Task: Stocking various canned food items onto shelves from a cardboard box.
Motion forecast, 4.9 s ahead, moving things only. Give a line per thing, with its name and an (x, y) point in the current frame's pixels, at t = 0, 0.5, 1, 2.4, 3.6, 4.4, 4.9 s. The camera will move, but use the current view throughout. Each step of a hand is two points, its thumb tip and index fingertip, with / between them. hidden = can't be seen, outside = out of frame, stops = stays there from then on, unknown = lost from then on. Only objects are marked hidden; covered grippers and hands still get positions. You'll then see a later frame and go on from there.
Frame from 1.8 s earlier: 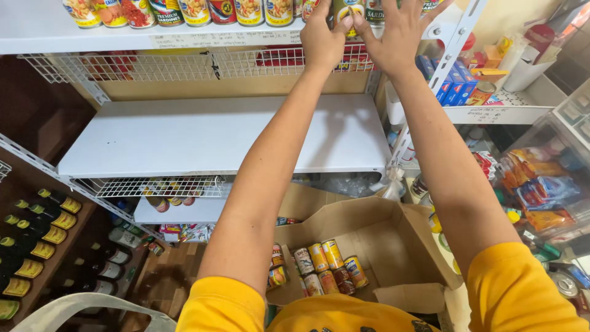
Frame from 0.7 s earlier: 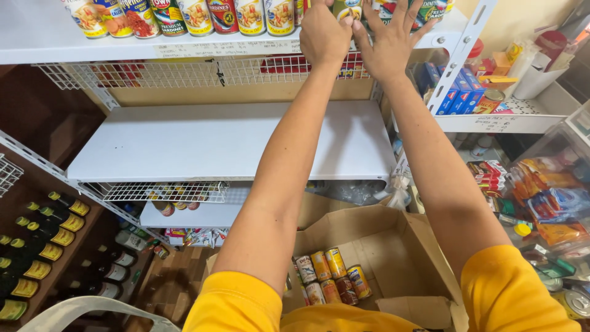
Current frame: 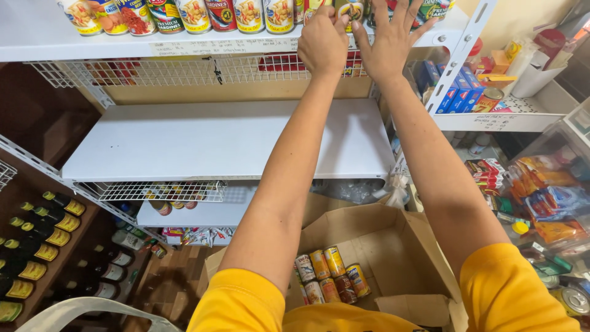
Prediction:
yellow Argentina sausage can: (335, 261) (335, 261) (335, 261) (335, 261) (335, 261) (336, 249) (340, 246)
left hand: (345, 16)/(335, 14) (342, 14)/(336, 19) (345, 15)/(337, 16) (327, 161)/(324, 148) (317, 271)/(319, 256) (306, 252)/(308, 252) (305, 236)/(317, 243)
right hand: (358, 24)/outside (360, 22)/(367, 14) (359, 21)/(367, 13) (337, 148)/(346, 136) (310, 253)/(321, 239) (314, 240)/(325, 233) (328, 229)/(309, 232)

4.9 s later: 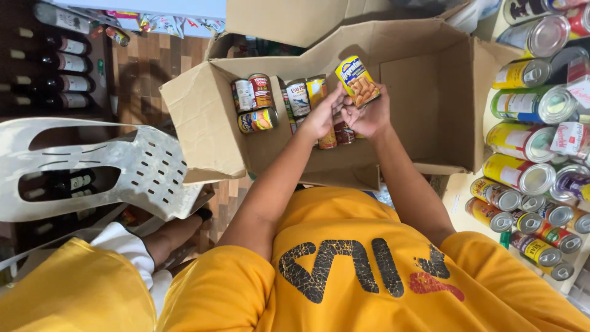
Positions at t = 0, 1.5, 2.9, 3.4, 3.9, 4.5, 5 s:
yellow Argentina sausage can: (357, 81) (331, 25) hidden hidden outside hidden hidden
left hand: (338, 84)/(350, 94) (338, 88)/(335, 61) unknown
right hand: (375, 81)/(348, 82) (352, 90)/(347, 67) unknown

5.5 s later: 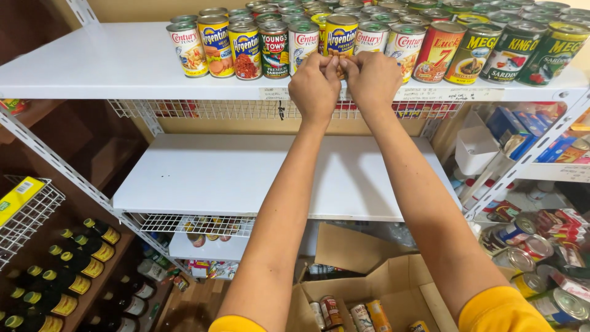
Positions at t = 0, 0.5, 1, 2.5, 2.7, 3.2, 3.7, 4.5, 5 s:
yellow Argentina meat loaf can: (378, 314) (378, 314) (378, 314) (378, 314) (370, 302) (370, 300) (373, 293) (368, 291) (367, 283)
left hand: (335, 58)/(328, 63) (337, 54)/(332, 61) (349, 72)/(346, 61) (373, 322)/(374, 315) (375, 326)/(375, 312) (380, 321)/(374, 311) (382, 327)/(366, 304) (370, 296)/(367, 293) (369, 292)/(361, 285)
right hand: (344, 60)/(352, 61) (343, 57)/(351, 59) (355, 62)/(361, 58) (386, 318)/(386, 310) (382, 316)/(377, 299) (377, 313)/(378, 296) (377, 303)/(383, 290) (377, 293)/(373, 295) (372, 288)/(366, 280)

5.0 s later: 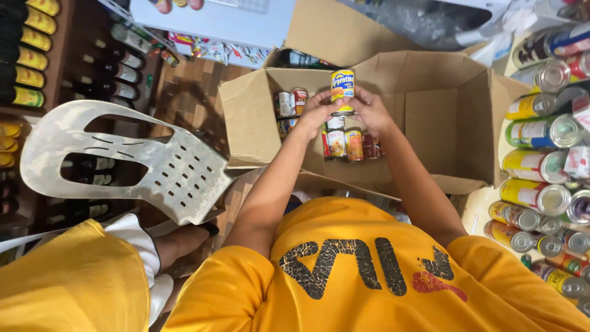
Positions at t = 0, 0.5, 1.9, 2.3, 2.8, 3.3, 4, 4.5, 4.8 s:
yellow Argentina meat loaf can: (343, 92) (327, 42) hidden hidden hidden hidden hidden hidden hidden
left hand: (342, 102)/(337, 94) (326, 58)/(320, 43) unknown
right hand: (346, 99)/(344, 89) (333, 56)/(333, 32) unknown

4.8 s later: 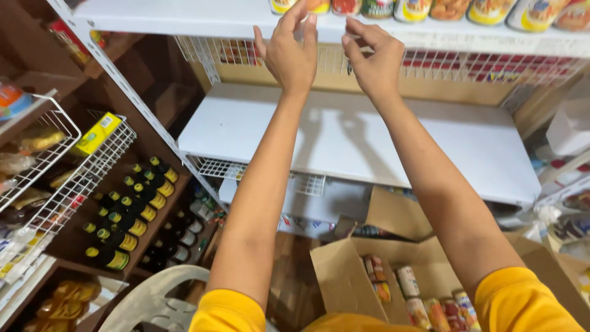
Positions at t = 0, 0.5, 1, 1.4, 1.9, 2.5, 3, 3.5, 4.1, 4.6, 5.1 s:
white Uni-Pak mackerel can: (406, 281) (406, 281) (406, 281) (406, 281) (406, 281) (407, 262) (417, 266) (425, 249) (454, 201) (457, 106) (372, 35)
left hand: (314, 22)/(306, 6) (404, 132)/(402, 116) (429, 208)/(426, 197) (417, 265)/(420, 260) (405, 274)/(400, 266) (415, 275)/(415, 269) (424, 272)/(425, 271) (439, 253)/(431, 249) (477, 215)/(456, 200) (482, 122)/(454, 104) (389, 28)/(373, 12)
right hand: (347, 41)/(349, 21) (428, 141)/(434, 126) (477, 212)/(482, 200) (448, 256)/(448, 243) (433, 272)/(432, 261) (426, 273)/(425, 259) (433, 260)/(435, 265) (452, 257)/(454, 256) (490, 212)/(482, 201) (500, 118)/(492, 102) (397, 24)/(396, 25)

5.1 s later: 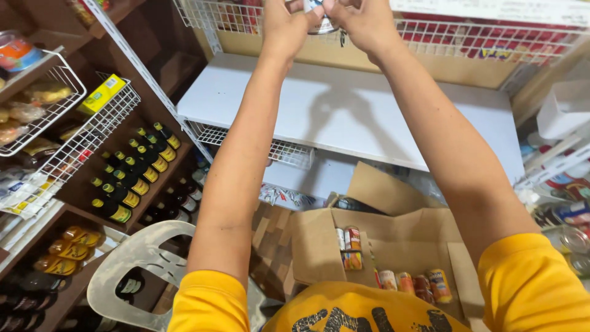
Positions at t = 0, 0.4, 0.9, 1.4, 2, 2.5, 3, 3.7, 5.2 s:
white Uni-Pak mackerel can: (320, 13) outside outside outside outside outside outside hidden hidden
left hand: (323, 8)/outside outside outside outside outside outside outside (314, 100)/(308, 88) (406, 284)/(404, 278)
right hand: (328, 4)/(330, 5) outside outside outside outside outside outside (335, 86)/(333, 83) (421, 280)/(417, 269)

